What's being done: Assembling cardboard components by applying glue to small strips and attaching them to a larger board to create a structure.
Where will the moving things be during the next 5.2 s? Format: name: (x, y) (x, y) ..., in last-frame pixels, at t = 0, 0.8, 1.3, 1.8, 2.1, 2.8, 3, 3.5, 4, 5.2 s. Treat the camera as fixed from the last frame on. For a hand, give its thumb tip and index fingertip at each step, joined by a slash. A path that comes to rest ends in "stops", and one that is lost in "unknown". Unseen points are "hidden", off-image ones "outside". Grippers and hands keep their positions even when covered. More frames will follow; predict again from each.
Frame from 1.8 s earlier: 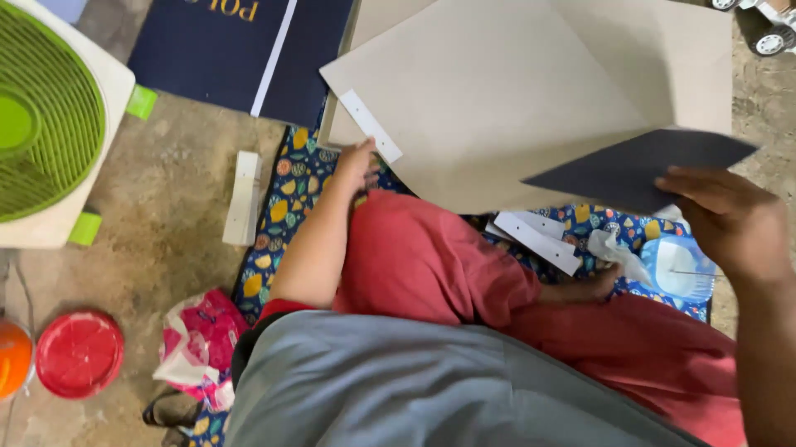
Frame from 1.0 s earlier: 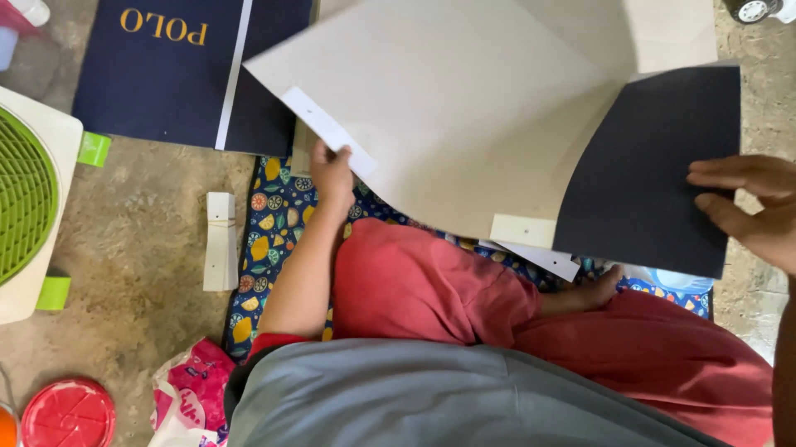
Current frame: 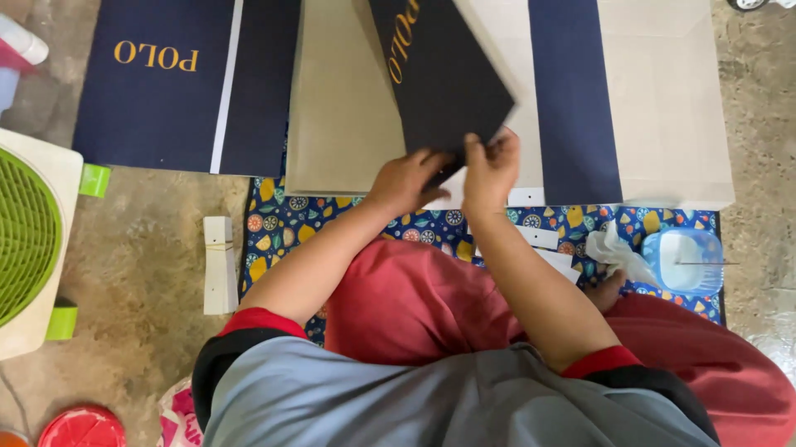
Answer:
navy POLO paper bag sheet: (498, 81) (508, 95) (528, 101) (568, 88) (543, 98) (445, 154) (441, 162) (427, 165) (411, 165) (440, 168)
left hand: (448, 194)/(448, 161) (445, 126)/(418, 135) (454, 132)/(435, 126) (507, 117)/(467, 120) (489, 116)/(516, 87) (470, 169)/(472, 148) (468, 184)/(466, 159) (478, 188)/(475, 169) (486, 184)/(491, 165) (491, 190)/(488, 181)
right hand: (471, 137)/(493, 130) (535, 181)/(548, 191) (557, 185)/(562, 194) (559, 183)/(562, 170) (621, 194)/(624, 178) (620, 186)/(644, 158) (622, 192)/(641, 164) (618, 179)/(632, 173) (604, 174)/(609, 177) (625, 180)/(631, 191)

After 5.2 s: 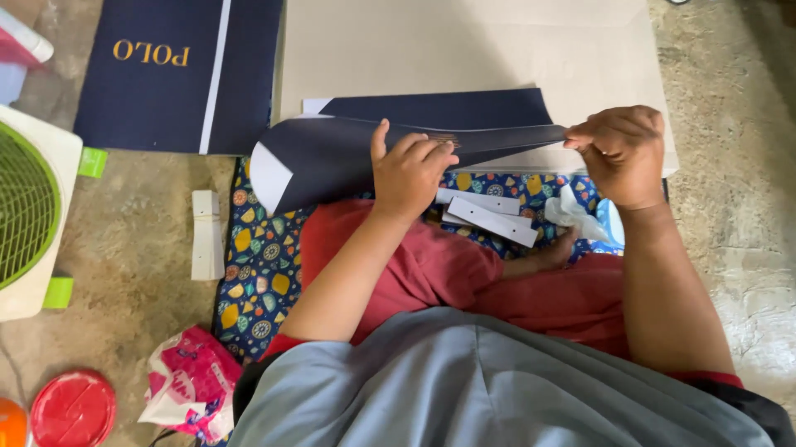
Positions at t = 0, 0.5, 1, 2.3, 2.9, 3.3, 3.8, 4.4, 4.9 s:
navy POLO paper bag sheet: (410, 137) (439, 148) (468, 147) (457, 140) (429, 132) (431, 134) (394, 82) (377, 75) (316, 88)
left hand: (454, 153)/(450, 143) (411, 155)/(403, 149) (385, 159)/(378, 155) (316, 117)/(319, 127) (334, 140)/(283, 114) (380, 224)/(375, 231) (360, 183)/(348, 185) (317, 181)/(302, 187) (242, 160)/(229, 159)
right hand: (565, 140)/(569, 147) (618, 148)/(615, 150) (638, 145)/(637, 147) (694, 174)/(695, 166) (442, 233)/(436, 199) (417, 236)/(408, 220) (359, 143)/(355, 133) (506, 130)/(513, 120) (420, 168)/(430, 157)

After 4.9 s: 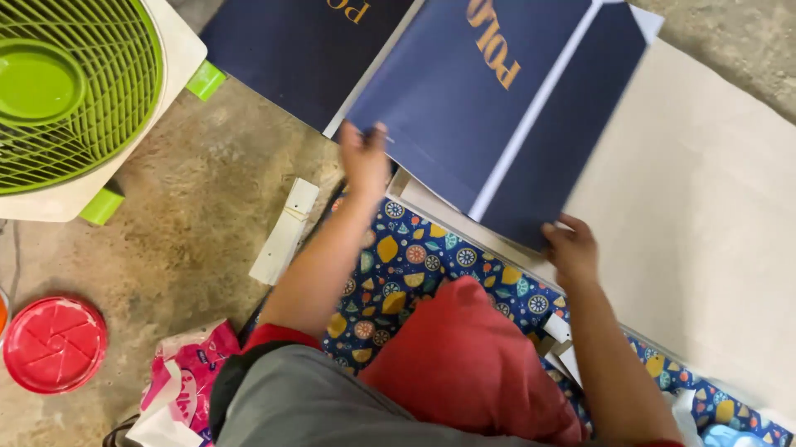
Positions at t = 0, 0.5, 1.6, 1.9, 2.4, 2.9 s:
navy POLO paper bag sheet: (504, 93) (383, 43) (378, 75) stops
white cardboard strip with holes: (560, 330) (560, 330) (560, 330) (560, 330) (616, 352) outside
left hand: (380, 130)/(367, 121) (387, 152)/(375, 116) (564, 291)/(573, 287) (613, 383)/(618, 363) (600, 332)/(601, 327) (716, 368)/(719, 346)
right hand: (549, 226)/(561, 217) (428, 146)/(440, 138) (642, 343)/(641, 336) (639, 387)/(635, 375) (615, 355)/(624, 341) outside

